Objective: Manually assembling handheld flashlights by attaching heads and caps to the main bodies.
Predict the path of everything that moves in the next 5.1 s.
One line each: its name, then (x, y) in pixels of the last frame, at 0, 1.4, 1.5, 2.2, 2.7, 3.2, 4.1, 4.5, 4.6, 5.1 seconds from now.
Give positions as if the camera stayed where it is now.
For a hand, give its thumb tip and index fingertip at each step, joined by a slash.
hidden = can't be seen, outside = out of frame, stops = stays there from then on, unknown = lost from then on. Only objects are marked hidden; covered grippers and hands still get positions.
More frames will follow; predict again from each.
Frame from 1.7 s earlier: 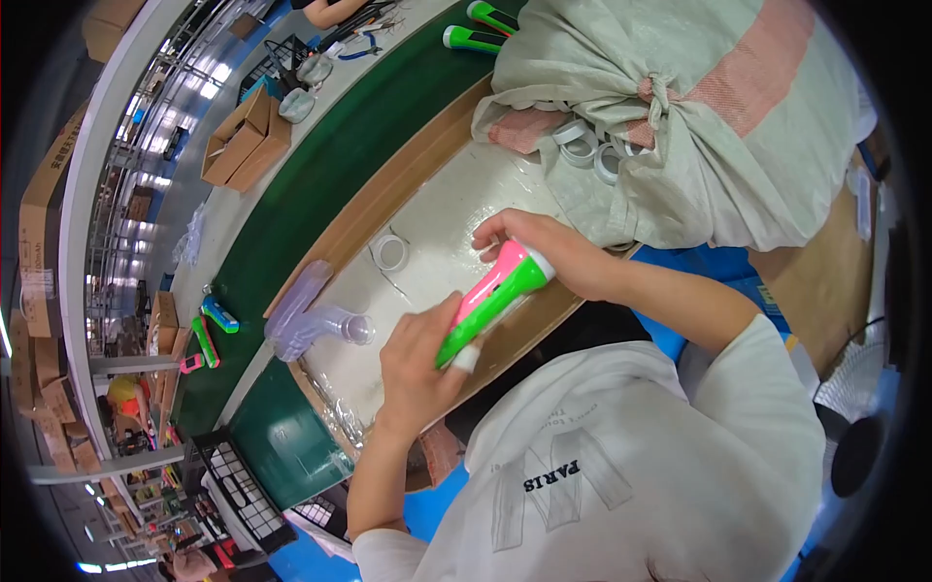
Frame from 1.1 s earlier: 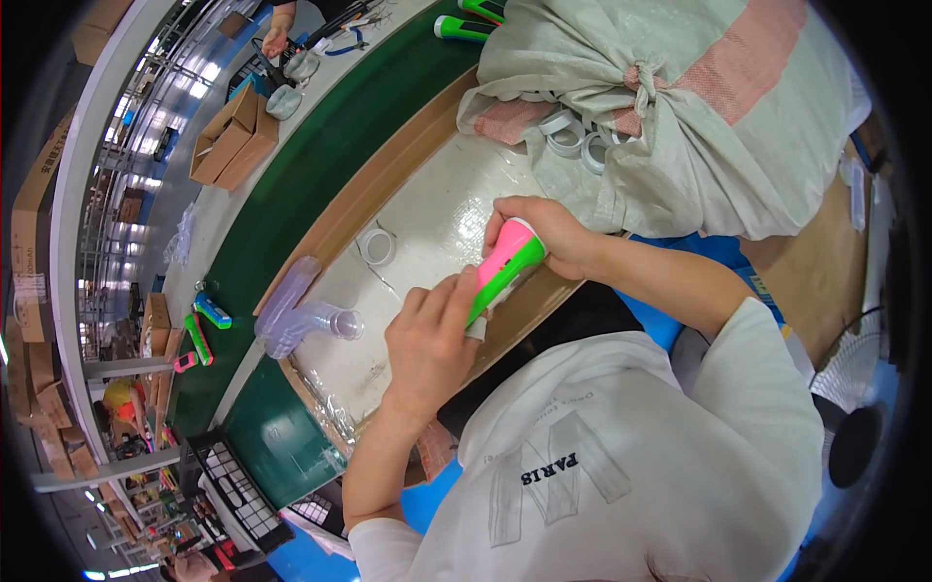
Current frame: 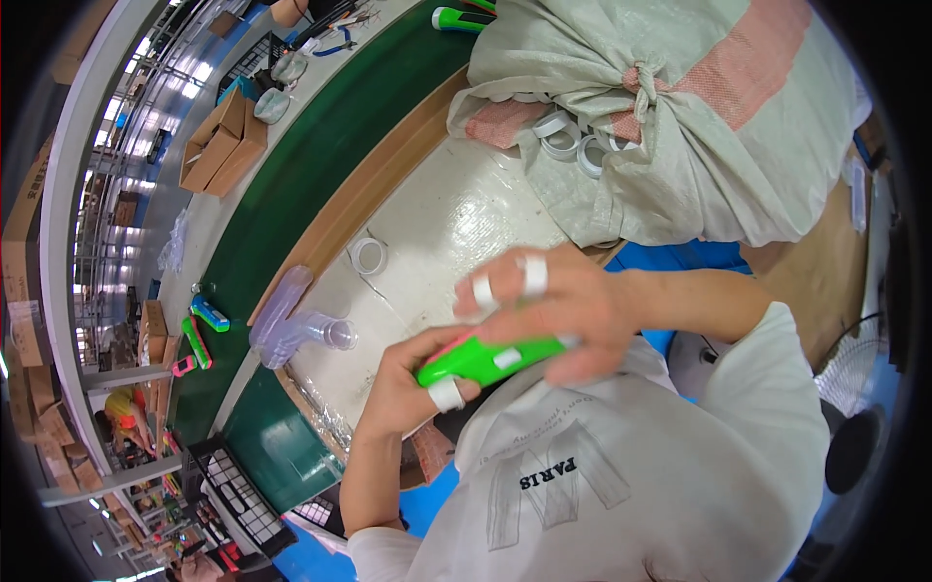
pink and green flashlight: (492, 356) (499, 315) (505, 317) (480, 284) (440, 9) stops
blue and green flashlight: (210, 313) (210, 313) (210, 313) (210, 313) (210, 313) (210, 313) (210, 313) (210, 313) (210, 313) (214, 287)
white flashlight head ring: (569, 338) (495, 255) (498, 256) (476, 218) (388, 10) stops
white flashlight head ring: hidden hidden hidden hidden hidden (409, 222) (397, 236) (395, 249) (392, 255) (398, 234)
clear plastic lens: hidden hidden hidden hidden hidden hidden hidden (345, 278) (380, 261) (398, 234)
left hand: (479, 387)/(474, 330) (516, 344)/(522, 323) (523, 351)/(527, 327) (481, 297)/(481, 290) (351, 274)/(338, 256) (349, 295)/(337, 269) (341, 307)/(338, 286) (362, 287)/(344, 263) (386, 281)/(369, 255) (243, 289)/(230, 281)
right hand: (545, 366)/(490, 336) (494, 244)/(474, 237) (497, 249)/(480, 241) (501, 204)/(499, 176) (540, 149)/(542, 132) (399, 245)/(414, 250) (400, 207)/(404, 237) (397, 218)/(397, 247) (397, 219)/(391, 249) (413, 198)/(401, 233)

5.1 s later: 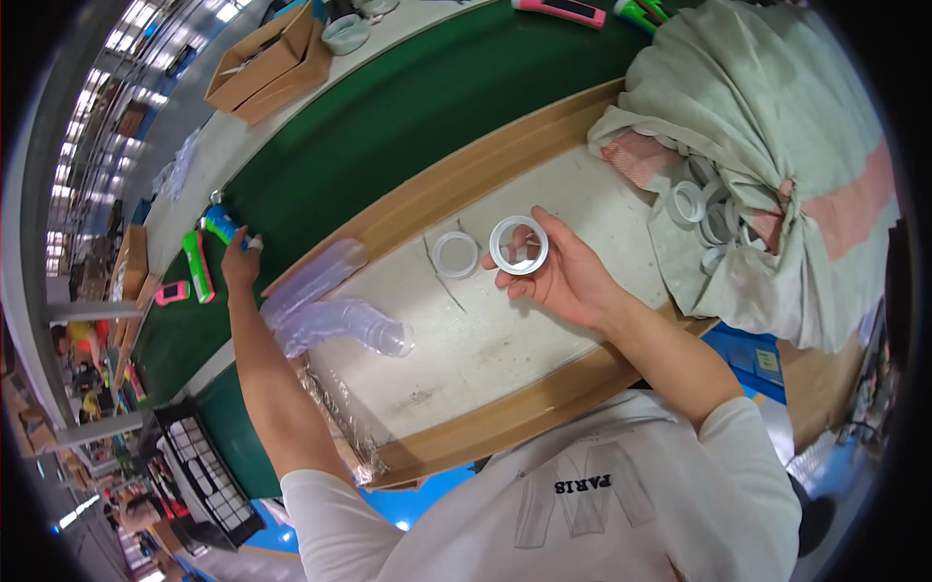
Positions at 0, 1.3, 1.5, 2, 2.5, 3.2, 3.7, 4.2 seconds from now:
blue and green flashlight: (224, 228) (528, 303) (525, 293) (558, 362) (603, 380) (603, 421) (616, 404) (647, 391)
white flashlight head ring: (518, 244) (548, 232) (551, 237) (548, 238) (594, 264) hidden hidden (653, 325)
left hand: (255, 234)/(241, 221) (462, 396)/(495, 366) (463, 395)/(492, 364) (472, 411)/(490, 371) (500, 400)/(529, 366) (529, 425)/(538, 374) (533, 423)/(567, 378) (550, 418)/(583, 386)
right hand: (546, 208)/(526, 245) (577, 196)/(530, 206) (579, 203)/(525, 207) (577, 235)/(520, 231) (618, 260)/(565, 251) (632, 317)/(587, 309) (617, 302)/(593, 324) (622, 290)/(597, 323)

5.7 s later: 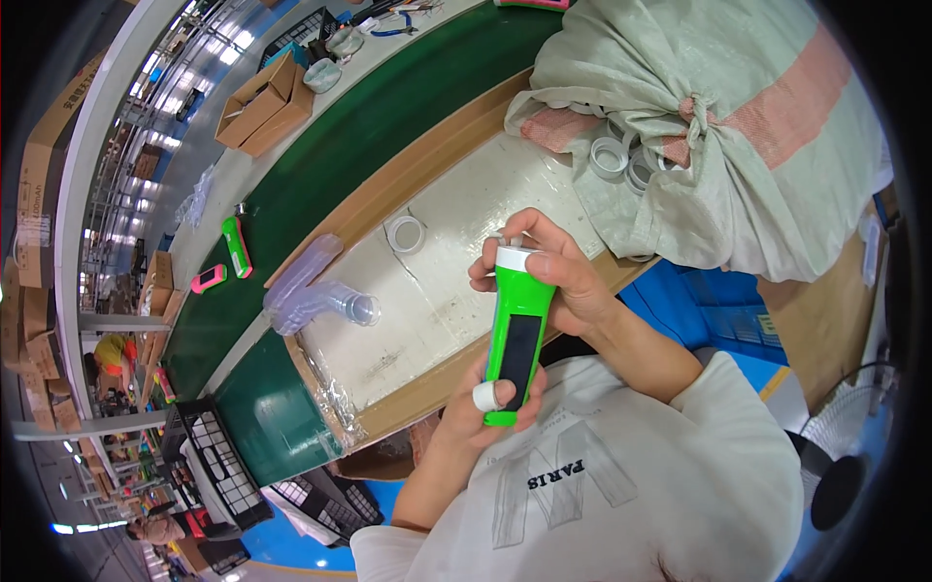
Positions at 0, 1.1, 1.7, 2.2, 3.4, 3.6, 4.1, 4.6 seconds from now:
blue and green flashlight: (517, 335) (449, 198) (498, 301) (529, 346) (539, 17) stops
white flashlight head ring: (518, 259) (464, 157) (512, 240) (550, 264) (533, 4) stops
left hand: (509, 390)/(532, 352) (473, 258)/(431, 207) (554, 382)/(542, 329) (543, 416)/(577, 353) (344, 273)/(350, 253) (339, 260)/(342, 245) (333, 264)/(333, 255) (339, 259)/(340, 250)
right hand: (535, 259)/(503, 237) (591, 180)/(600, 156) (522, 245)/(512, 232) (586, 260)/(562, 262) (447, 232)/(453, 213) (446, 248)/(440, 220) (455, 235)/(446, 193) (458, 234)/(445, 190)

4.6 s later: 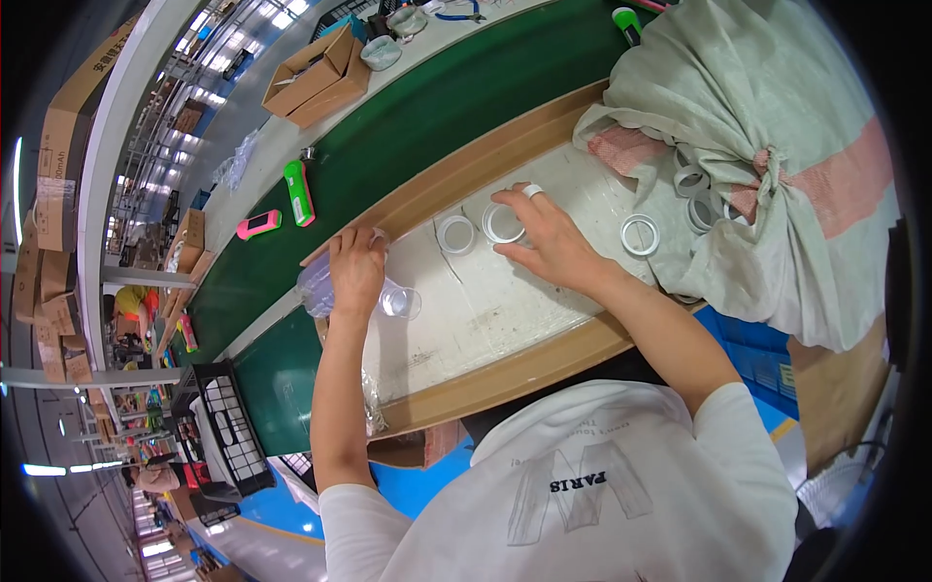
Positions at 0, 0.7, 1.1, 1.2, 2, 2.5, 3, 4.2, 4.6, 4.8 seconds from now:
pink and green flashlight: (299, 192) (299, 192) (301, 188) (299, 193) (449, 298) (426, 288) (452, 318) (533, 316) (542, 304) (555, 337)
white flashlight head ring: (504, 223) (501, 224) (500, 221) (496, 223) (500, 216) (498, 234) (525, 274) (571, 261) (564, 234) (565, 250)
left hand: (377, 251)/(379, 241) (394, 185)/(392, 170) (315, 209)/(309, 196) (297, 201)/(299, 191) (395, 373)/(409, 348) (361, 344)/(380, 319) (372, 345)/(404, 322) (498, 356)/(498, 306) (508, 320)/(515, 296) (493, 333)/(549, 334)
right hand: (506, 247)/(499, 200) (501, 256)/(496, 194) (509, 257)/(492, 201) (505, 256)/(490, 200) (501, 249)/(498, 176) (504, 265)/(500, 220) (532, 302)/(501, 244) (560, 237)/(537, 256) (575, 208)/(541, 222) (588, 229)/(543, 222)

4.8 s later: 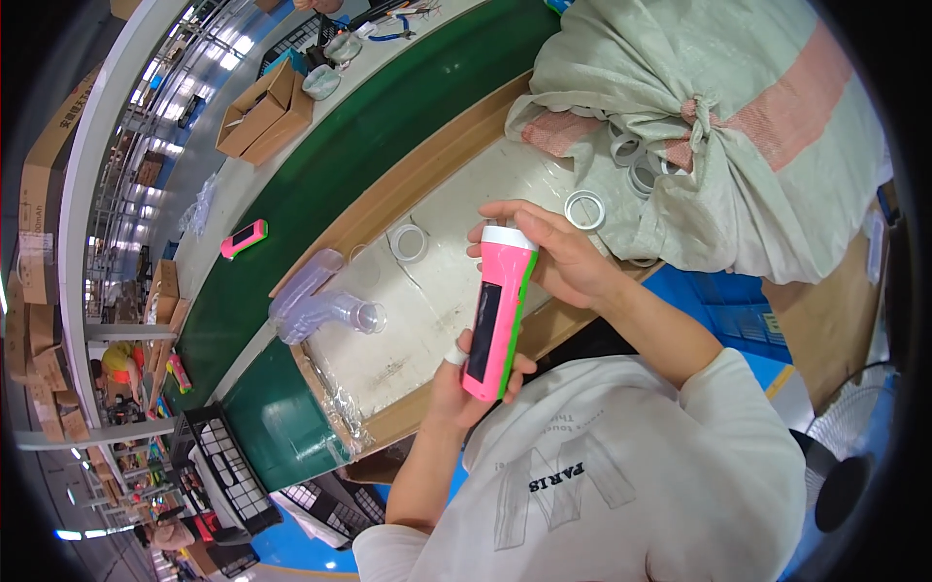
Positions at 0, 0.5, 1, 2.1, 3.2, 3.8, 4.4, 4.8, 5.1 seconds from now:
pink and green flashlight: (498, 313) (531, 349) (526, 318) (514, 66) stops
pink and green flashlight: (245, 237) (245, 237) (245, 237) (245, 237) (245, 237) (283, 174) (403, 251) (377, 268) (416, 285)
white flashlight head ring: (510, 237) (531, 276) (527, 257) (504, 68) stops
white flashlight head ring: (409, 243) (409, 243) (409, 243) (434, 263) stops
white flashlight head ring: (584, 210) (584, 210) (584, 210) (470, 235) (442, 236) (460, 212) (464, 207) (469, 230) (485, 243)
left hand: (454, 328)/(511, 321) (545, 400)/(551, 349) (546, 364)/(523, 318) (425, 277)/(410, 242) (304, 192)/(290, 181) (286, 213)/(284, 198) (366, 336)/(391, 302) (335, 357)/(370, 317) (364, 369)/(403, 327)
right hand: (523, 211)/(483, 213) (535, 273)/(529, 269) (537, 248)/(528, 246) (477, 258)/(462, 218) (455, 264)/(430, 209) (462, 243)/(455, 182) (465, 238)/(465, 172) (477, 263)/(462, 205) (486, 284)/(459, 223)

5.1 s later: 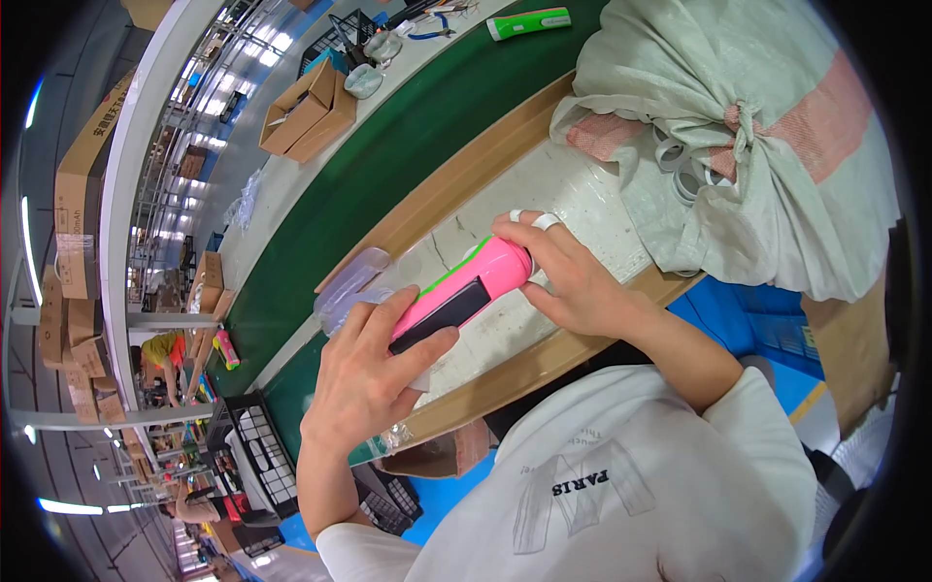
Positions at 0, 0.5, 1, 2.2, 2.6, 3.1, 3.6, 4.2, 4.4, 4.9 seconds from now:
pink and green flashlight: (456, 298) (503, 385) (516, 313) (511, 331) (535, 310) (534, 318) (551, 313) (506, 333) (528, 348) (512, 356)
white flashlight head ring: (527, 250) (592, 382) (559, 261) (563, 276) (579, 266) (596, 254) (611, 245) (515, 267) (522, 282) (503, 306)
left hand: (405, 370)/(444, 332) (477, 424)/(483, 370) (489, 363)/(500, 335) (498, 379)/(489, 327) (526, 376)/(525, 325) (516, 393)/(536, 351) (543, 363)/(545, 323) (490, 361)/(515, 326) (514, 376)/(536, 339) (540, 385)/(537, 351)
right hand: (528, 290)/(501, 231) (572, 435)/(531, 352) (550, 282)/(525, 269) (544, 286)/(517, 273) (549, 236)/(532, 258) (568, 265)/(554, 288) (596, 230)/(571, 240) (533, 232)/(491, 236) (533, 252)/(501, 252) (512, 296)/(493, 272)

